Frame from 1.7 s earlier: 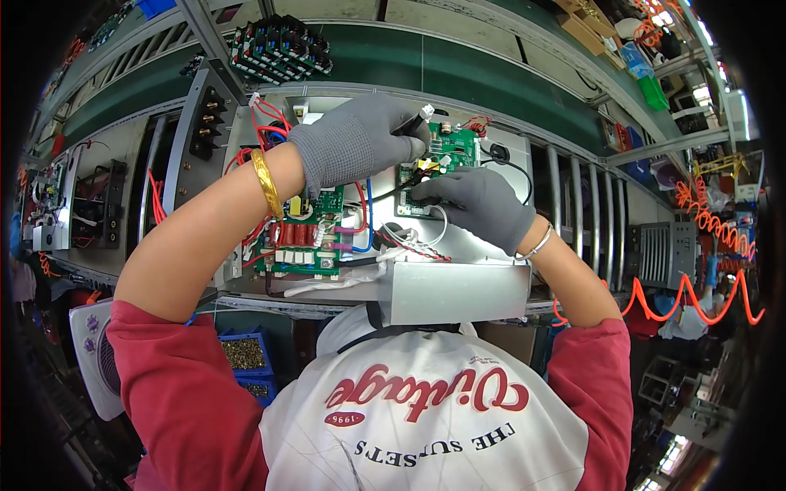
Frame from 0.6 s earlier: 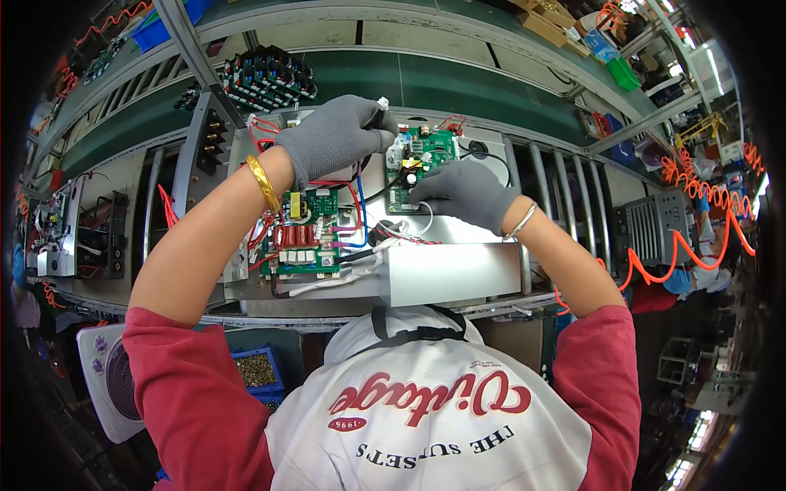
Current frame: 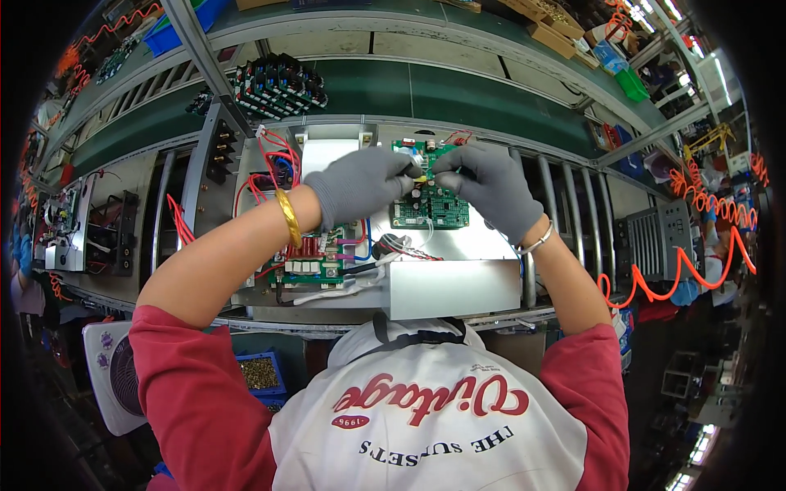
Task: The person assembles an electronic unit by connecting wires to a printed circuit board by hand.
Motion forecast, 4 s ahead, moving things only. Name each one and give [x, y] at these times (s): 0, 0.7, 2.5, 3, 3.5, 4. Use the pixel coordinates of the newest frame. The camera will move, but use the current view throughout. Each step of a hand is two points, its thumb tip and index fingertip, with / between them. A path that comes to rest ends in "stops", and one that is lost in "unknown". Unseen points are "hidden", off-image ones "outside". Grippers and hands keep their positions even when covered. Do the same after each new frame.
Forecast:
black cable with white connector: [405, 174] [415, 190] [377, 176] [381, 182] hidden hidden
left hand: [410, 184]/[405, 179] [412, 199]/[408, 192] [380, 190]/[359, 179] [395, 197]/[371, 184] [374, 189]/[363, 180] [367, 183]/[374, 169]
right hand: [444, 183]/[443, 172] [442, 219]/[439, 209] [461, 250]/[466, 238] [464, 249]/[465, 238] [445, 247]/[446, 232] [417, 219]/[429, 200]

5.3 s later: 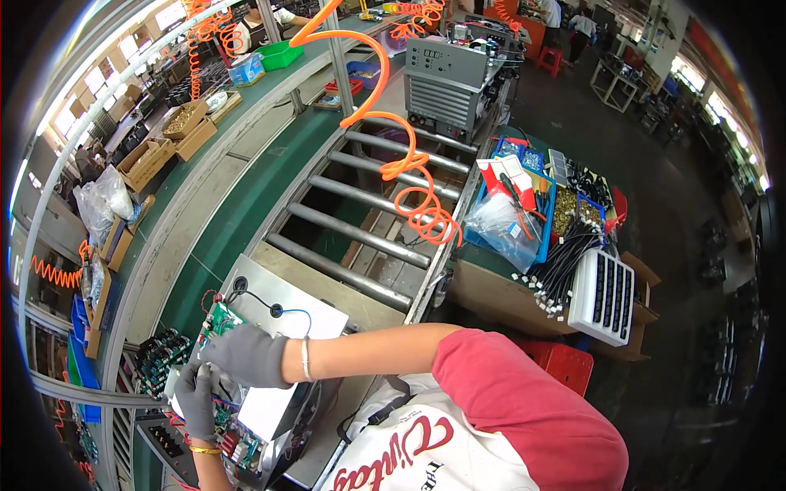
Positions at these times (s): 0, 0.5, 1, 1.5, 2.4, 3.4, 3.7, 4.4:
long red-black twisted wire: hidden hidden [238, 397] [238, 397] [238, 397] [236, 404] [223, 393] [221, 376]
left hand: [202, 367]/[206, 365] [199, 359]/[208, 365] [216, 374]/[212, 374] [223, 381]/[219, 380] [228, 384]/[226, 383] [240, 398]/[242, 404] [223, 391]/[228, 390] [209, 373]/[212, 371]
right hand: [227, 370]/[217, 357] [253, 374]/[237, 365] [252, 373]/[241, 365] [257, 374]/[245, 366] [259, 380]/[245, 372] [264, 326]/[255, 325] [253, 348]/[258, 350] [241, 369]/[251, 371]

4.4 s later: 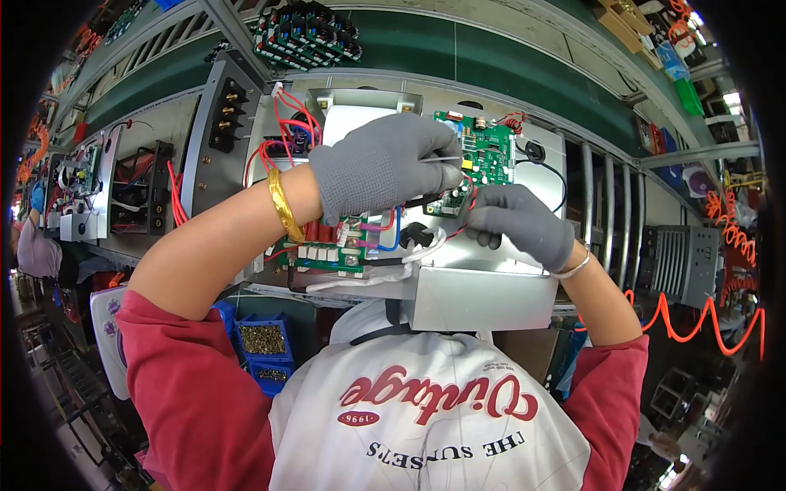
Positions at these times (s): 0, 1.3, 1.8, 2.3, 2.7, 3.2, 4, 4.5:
long red-black twisted wire: [468, 209] [438, 224] [416, 270] [477, 222] [457, 204] [450, 213] [443, 214] [444, 265]
left hand: [456, 180]/[444, 170] [379, 259]/[379, 244] [401, 275]/[393, 231] [385, 258]/[381, 230] [392, 263]/[384, 230] stops
right hand: [471, 218]/[468, 228] [446, 237]/[430, 223] [437, 196]/[404, 163] [563, 202]/[556, 190] [525, 207]/[524, 197] [498, 211]/[489, 203] [484, 215]/[488, 207] [447, 140]/[442, 123]

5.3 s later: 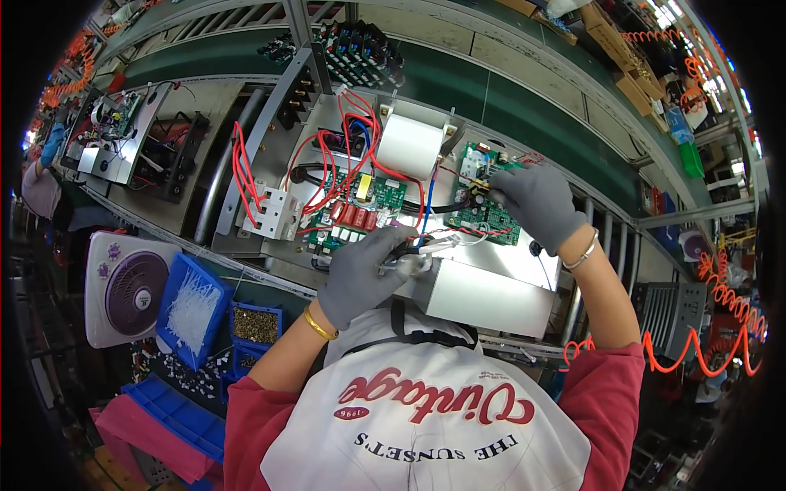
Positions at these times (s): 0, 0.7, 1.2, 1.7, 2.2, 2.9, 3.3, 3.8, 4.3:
thin red-black transformer lead: [464, 177] [458, 167] [450, 154] [442, 152] [423, 152] [426, 159] [435, 161] [456, 140] [504, 188]
left hand: [411, 264]/[410, 230] [410, 260]/[409, 225] [373, 171]/[353, 169] [369, 169]/[347, 164] [366, 161]/[361, 168] [359, 159]/[358, 166] [371, 171]/[373, 180] [458, 174]/[450, 169] [493, 197]/[476, 187]
right hand: [496, 193]/[498, 187] [490, 163]/[483, 153] [468, 158]/[471, 153] [457, 153]/[462, 148] [440, 163]/[444, 154] [436, 171]/[434, 160] [454, 175]/[449, 162] [476, 179]/[470, 139] [520, 199]/[523, 173]

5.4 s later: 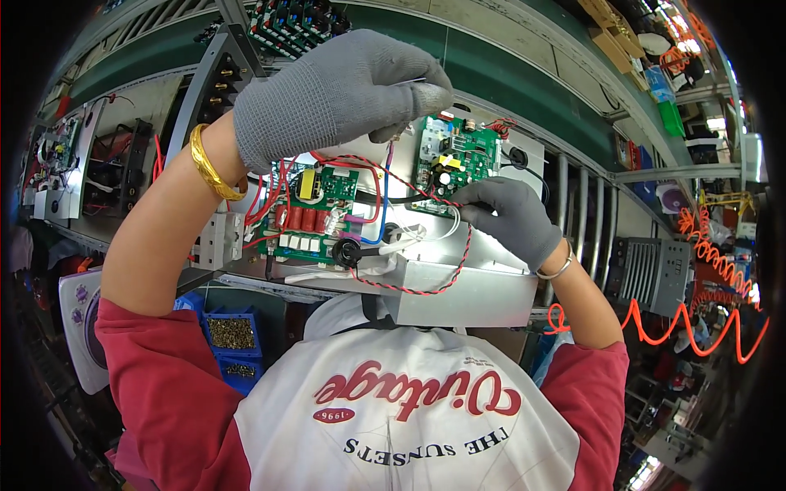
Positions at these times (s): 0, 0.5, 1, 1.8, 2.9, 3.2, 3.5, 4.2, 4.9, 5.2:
long red-black twisted wire: [436, 290] [436, 290] [436, 290] [436, 290] [413, 183] [413, 178] [417, 182] [428, 189] [426, 184] hidden
white zip tie: [411, 81] [398, 70] [400, 74] [409, 35] [412, 168] [410, 160] [422, 143] [459, 92] [412, 146] [418, 167]
left hand: [444, 99]/[437, 106] [431, 90]/[424, 92] [438, 94]/[432, 98] [442, 57]/[437, 61] [430, 183]/[423, 147] [424, 178]/[425, 156] [406, 197]/[409, 190] [414, 183]/[427, 164] [411, 188]/[411, 182] [416, 180]/[421, 177]
right hand: [467, 211]/[460, 203] [461, 217]/[455, 207] [463, 212]/[461, 206] [457, 227]/[438, 172] [427, 187]/[429, 167] [429, 185]/[431, 160] [454, 147]/[454, 137] [526, 39]/[510, 21] [453, 149]/[447, 120] [434, 201]/[415, 203]

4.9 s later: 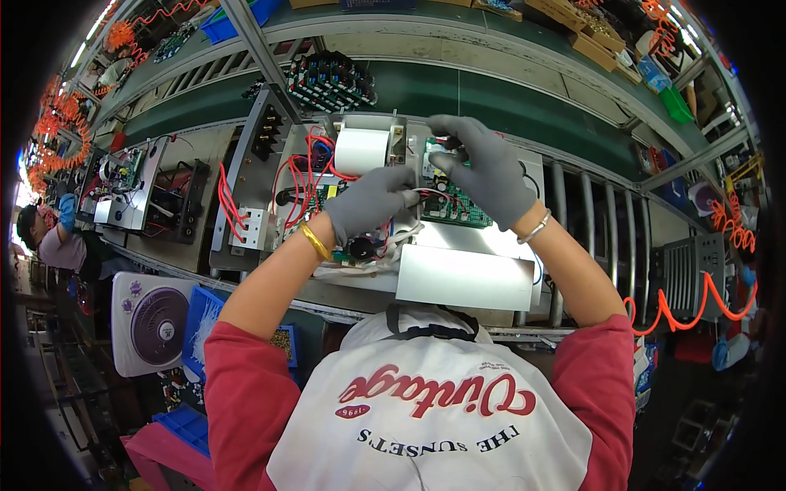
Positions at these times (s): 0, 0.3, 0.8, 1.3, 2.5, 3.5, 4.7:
long red-black twisted wire: [425, 191] hidden hidden hidden hidden [393, 239] hidden
white zip tie: [415, 166] [420, 181] [425, 181] [421, 176] [432, 198] hidden hidden
left hand: [417, 199]/[419, 196] [418, 190]/[426, 191] [418, 187]/[425, 186] [422, 194]/[426, 187] [422, 210]/[416, 200] [360, 263]/[354, 236] [312, 177]/[318, 118]
right hand: [438, 158]/[429, 136] [437, 208]/[420, 210] [429, 201]/[421, 172] [424, 189]/[421, 176] [437, 172]/[433, 184] [415, 239]/[402, 227] [379, 198]/[390, 189]

